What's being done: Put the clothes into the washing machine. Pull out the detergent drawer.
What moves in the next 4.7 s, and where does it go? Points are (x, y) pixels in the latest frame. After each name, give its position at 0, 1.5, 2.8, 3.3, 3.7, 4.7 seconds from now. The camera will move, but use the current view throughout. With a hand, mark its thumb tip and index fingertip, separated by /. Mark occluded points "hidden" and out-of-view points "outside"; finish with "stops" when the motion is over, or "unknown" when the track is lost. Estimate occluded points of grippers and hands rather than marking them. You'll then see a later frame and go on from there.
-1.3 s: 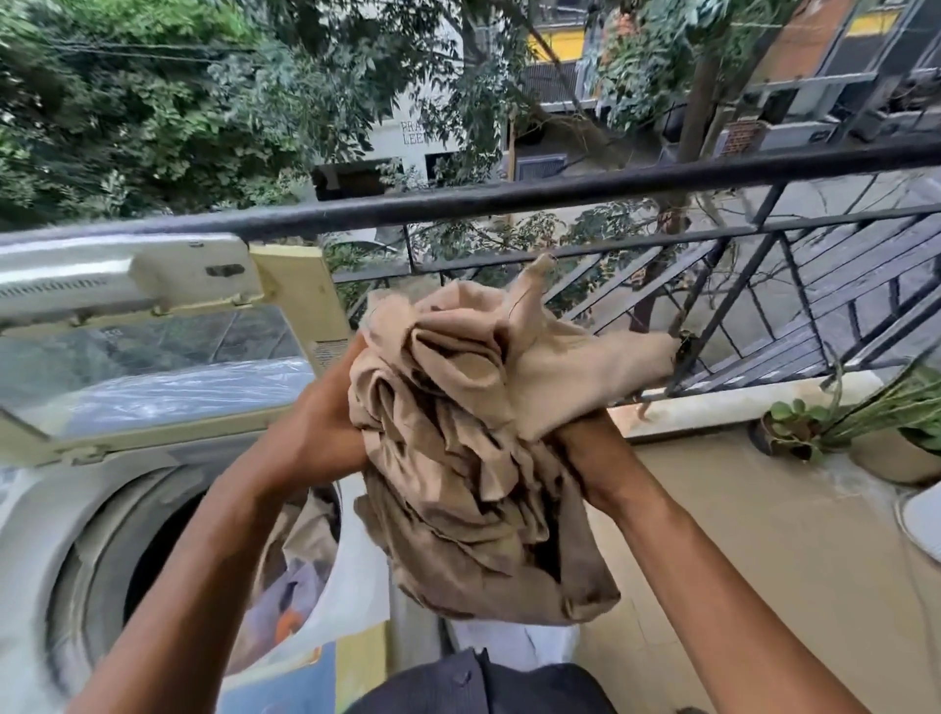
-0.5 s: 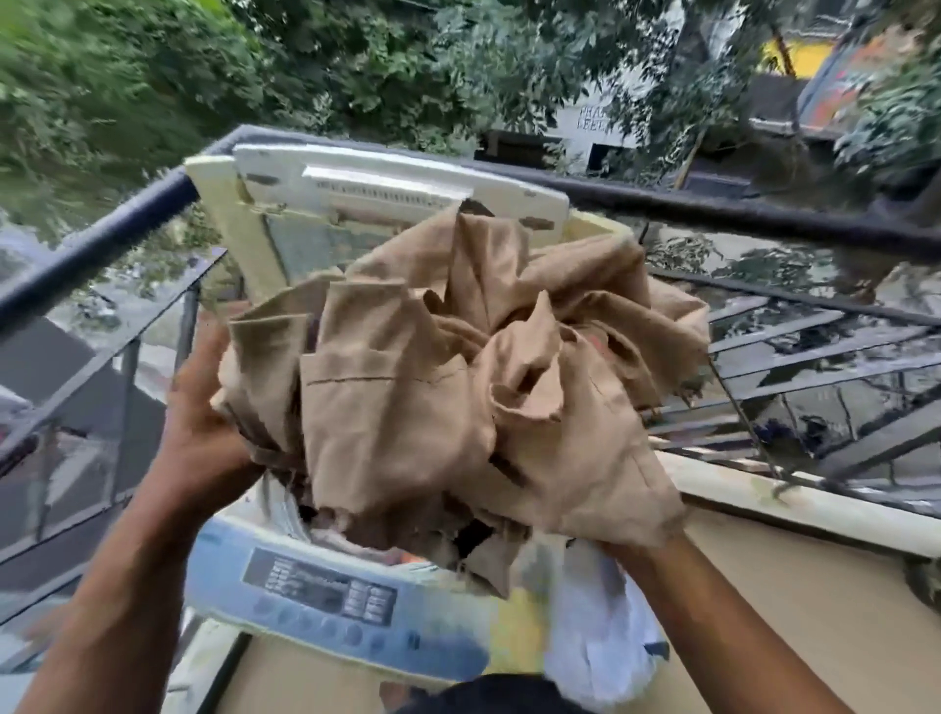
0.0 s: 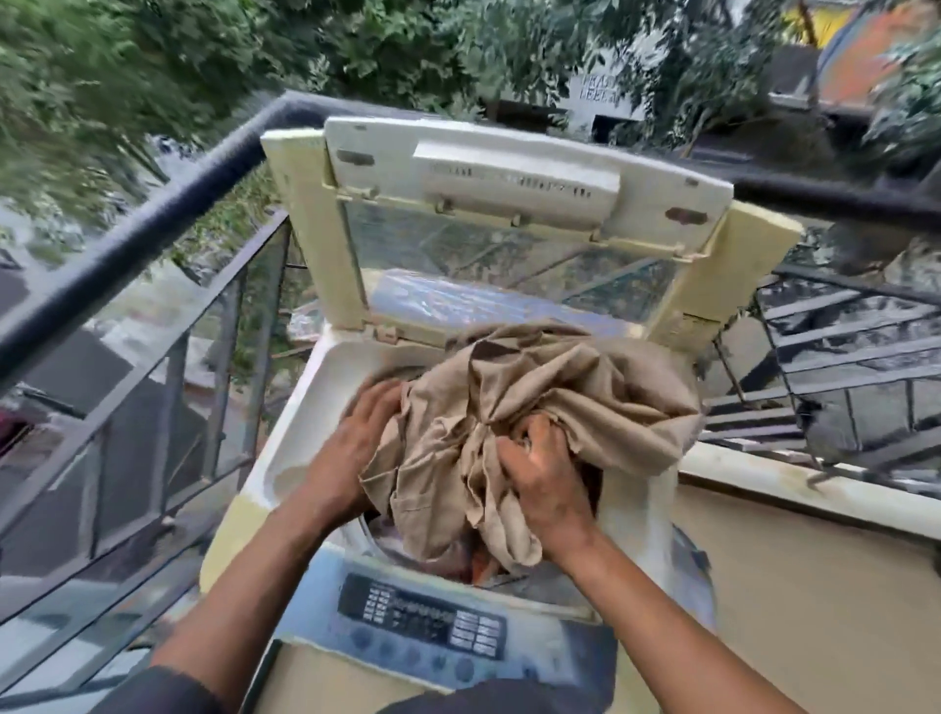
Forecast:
beige cloth: (507, 427) (466, 466) (472, 503) stops
left hand: (422, 439)/(417, 387) (469, 466)/(464, 430) (461, 363)/(471, 373) (460, 359)/(473, 369) (461, 372)/(468, 385) (491, 448)/(503, 452)
right hand: (512, 450)/(504, 444) (483, 459)/(508, 429) (506, 372)/(499, 377) (508, 372)/(501, 377) (508, 383)/(502, 394) (547, 449)/(541, 454)

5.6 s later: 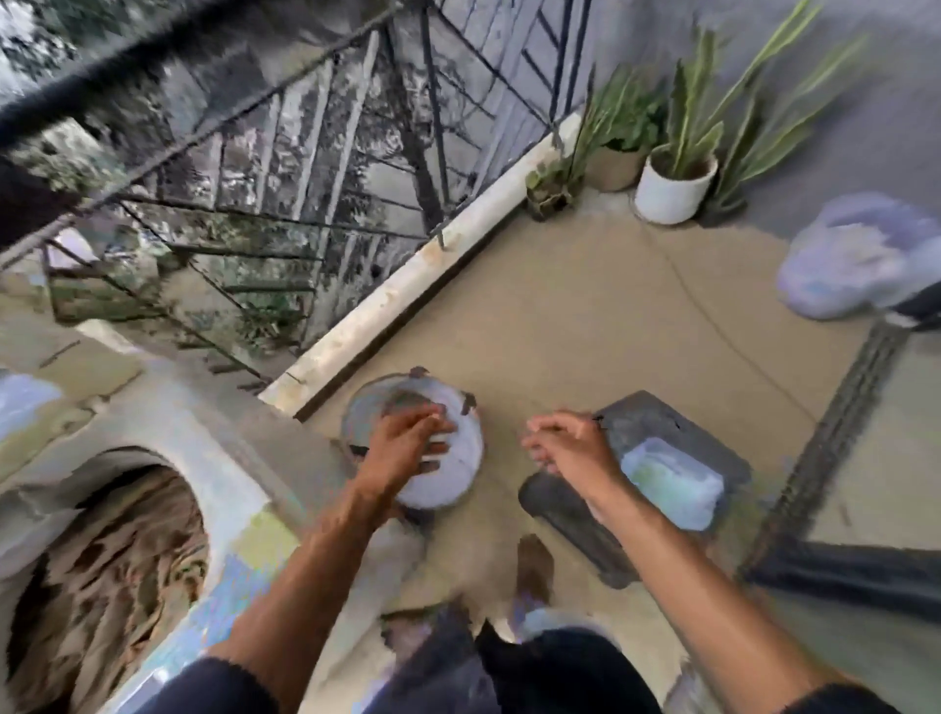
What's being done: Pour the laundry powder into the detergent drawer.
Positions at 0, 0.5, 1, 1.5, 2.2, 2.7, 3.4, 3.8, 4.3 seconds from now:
clear plastic detergent tub: (672, 483) (691, 470) (694, 473) (679, 422) (169, 426) outside outside outside outside
green plastic scoop: hidden (648, 483) (648, 483) (648, 483) (648, 483) (420, 515) (110, 557) (83, 539) (126, 523)
left hand: (440, 421)/(450, 424) (626, 463)/(629, 462) (662, 468)/(655, 475) (634, 416)/(636, 425) (174, 415)/(181, 389) outside outside outside outside
right hand: (537, 434)/(524, 433) (710, 491)/(728, 474) (707, 508)/(711, 500) (695, 467)/(686, 460) (350, 412)/(342, 425) outside outside outside outside

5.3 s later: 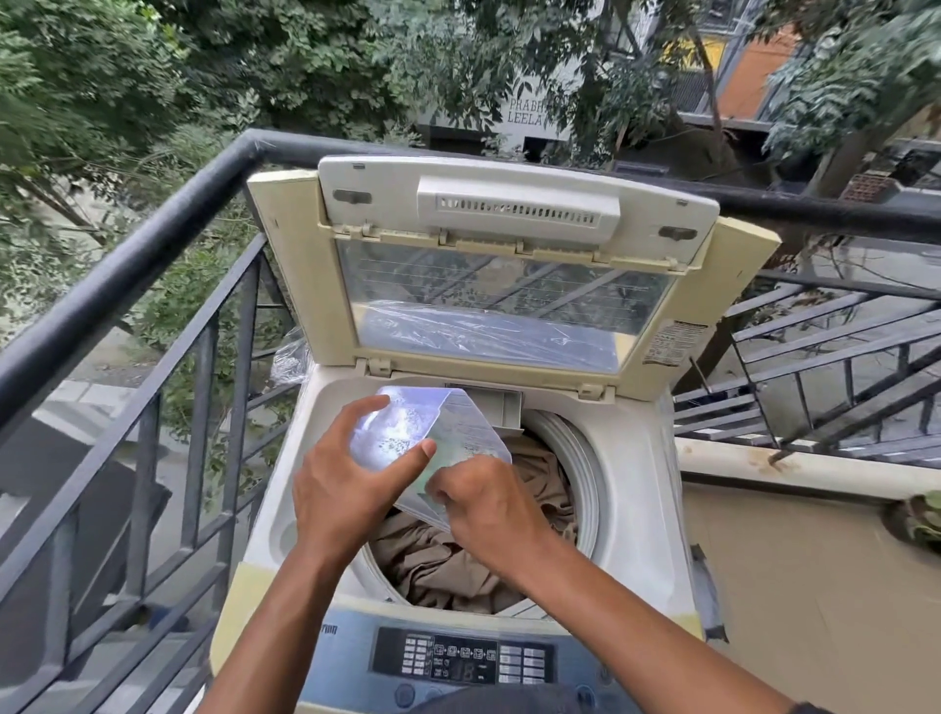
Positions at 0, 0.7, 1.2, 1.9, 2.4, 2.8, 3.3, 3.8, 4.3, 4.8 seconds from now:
clear plastic detergent tub: (426, 449) (418, 442) (415, 444) (407, 453) (405, 459) (409, 462) (418, 467) (424, 467) (420, 468) (409, 467)
green plastic scoop: (429, 483) (443, 488) (454, 466) (488, 411) (472, 408) (473, 409) (495, 413) (515, 415) (512, 410) (480, 427)
left hand: (431, 444)/(390, 400) (421, 434)/(372, 402) (405, 433)/(363, 419) (394, 445)/(347, 439) (395, 450)/(353, 442) (401, 453)/(361, 444) (409, 459)/(369, 447) (416, 461)/(376, 446) (411, 461)/(372, 446) (396, 459)/(360, 445)
right hand: (458, 494)/(442, 504) (476, 479)/(471, 474) (495, 467)/(492, 461) (521, 406)/(520, 403) (495, 389)/(489, 387) (492, 390)/(488, 385) (514, 397)/(510, 392) (536, 402)/(528, 393) (538, 409)/(525, 399) (508, 413)/(504, 401)

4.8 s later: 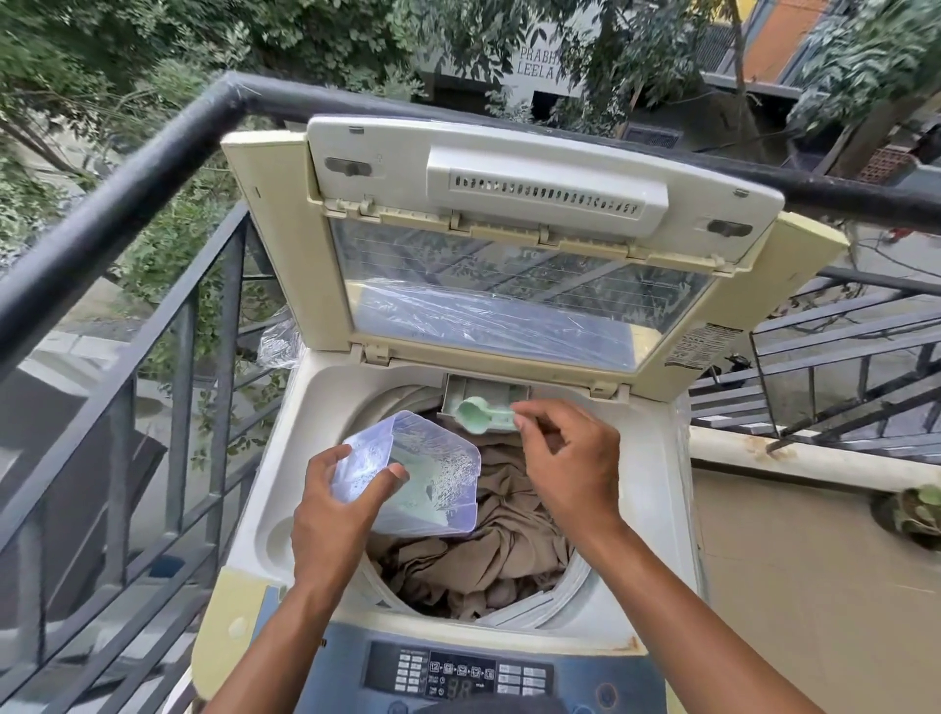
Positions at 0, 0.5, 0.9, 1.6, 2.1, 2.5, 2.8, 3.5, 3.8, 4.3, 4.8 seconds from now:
clear plastic detergent tub: (409, 476) (417, 498) (422, 502) (422, 475) (421, 457) (411, 458) (408, 458) (408, 456) (413, 457) (411, 462) (406, 468)
green plastic scoop: (482, 417) (435, 497) (426, 529) (450, 483) (455, 461) (476, 419) (490, 394) (490, 395) (503, 396) (517, 394) (500, 384)
left hand: (395, 471)/(356, 447) (411, 491)/(379, 447) (412, 494)/(378, 452) (401, 467)/(367, 443) (398, 445)/(365, 430) (387, 445)/(355, 436) (386, 445)/(352, 437) (386, 444)/(352, 435) (391, 447)/(358, 436) (389, 450)/(355, 439) (378, 454)/(351, 444)
right hand: (520, 421)/(516, 409) (480, 522)/(457, 524) (450, 535)/(439, 538) (494, 477)/(489, 474) (504, 459)/(498, 458) (520, 426)/(520, 422) (532, 397)/(524, 393) (516, 389)/(511, 385) (526, 391)/(521, 385) (542, 402)/(532, 407) (531, 407)/(520, 412)

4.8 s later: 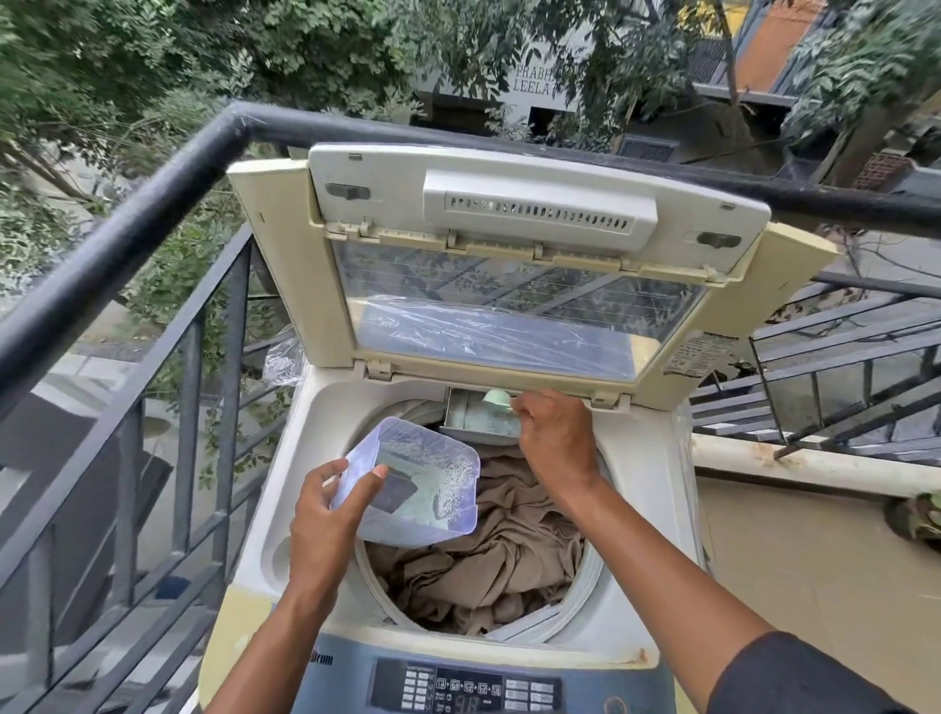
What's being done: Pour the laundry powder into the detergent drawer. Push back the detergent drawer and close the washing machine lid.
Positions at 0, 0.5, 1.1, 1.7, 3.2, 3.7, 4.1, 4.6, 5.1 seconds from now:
clear plastic detergent tub: (409, 483) (423, 501) (507, 543) (849, 653) outside outside outside outside hidden
green plastic scoop: (500, 397) (467, 479) outside outside outside outside hidden hidden hidden
left hand: (381, 469)/(354, 460) (387, 487)/(367, 471) (451, 540)/(430, 508) (791, 627)/(781, 622) outside outside outside (800, 554)/(806, 520) (510, 235)/(523, 212)
right hand: (531, 419)/(521, 424) (507, 474)/(503, 469) (590, 546)/(601, 509) outside outside outside outside (940, 574)/(924, 542) (649, 267)/(653, 230)

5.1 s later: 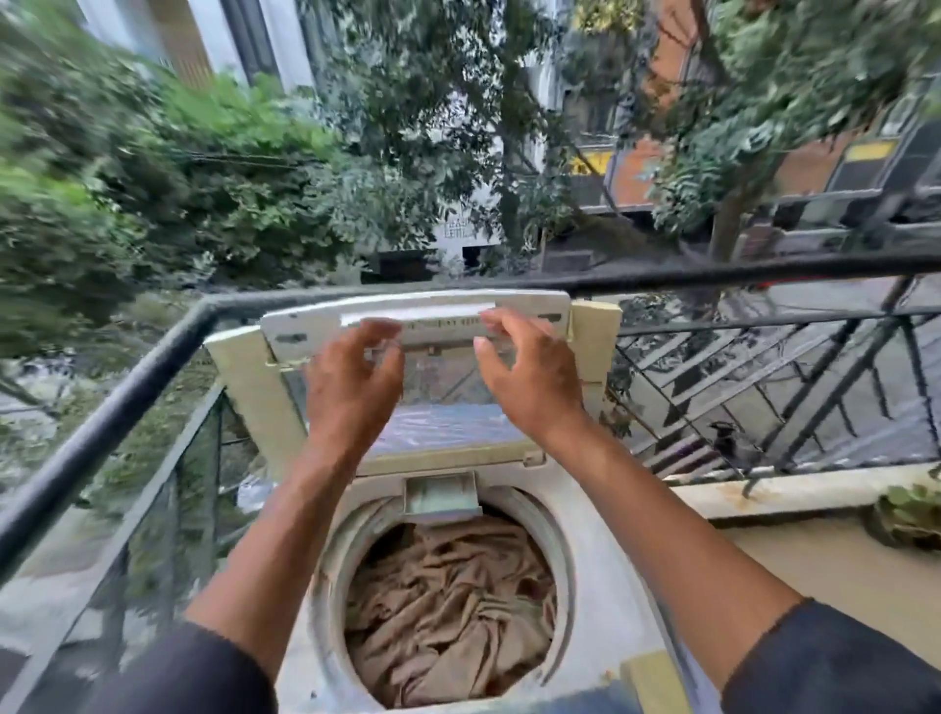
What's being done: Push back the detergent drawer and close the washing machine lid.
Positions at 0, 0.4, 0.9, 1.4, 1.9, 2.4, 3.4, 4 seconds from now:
folding washing machine lid: (426, 380) (424, 378) (425, 391) (426, 437) (426, 399) (429, 378) stops
left hand: (394, 339)/(401, 324) (396, 288)/(396, 282) (394, 325)/(389, 327) (393, 424)/(391, 409) (388, 358)/(382, 336) (408, 388)/(385, 312) (418, 522)/(418, 526) (419, 511)/(424, 509)
right hand: (482, 340)/(483, 319) (412, 295)/(422, 284) (413, 324)/(436, 327) (422, 430)/(438, 410) (416, 340)/(430, 325) (424, 325)/(427, 295) (481, 500)/(472, 510) (481, 504)/(474, 498)

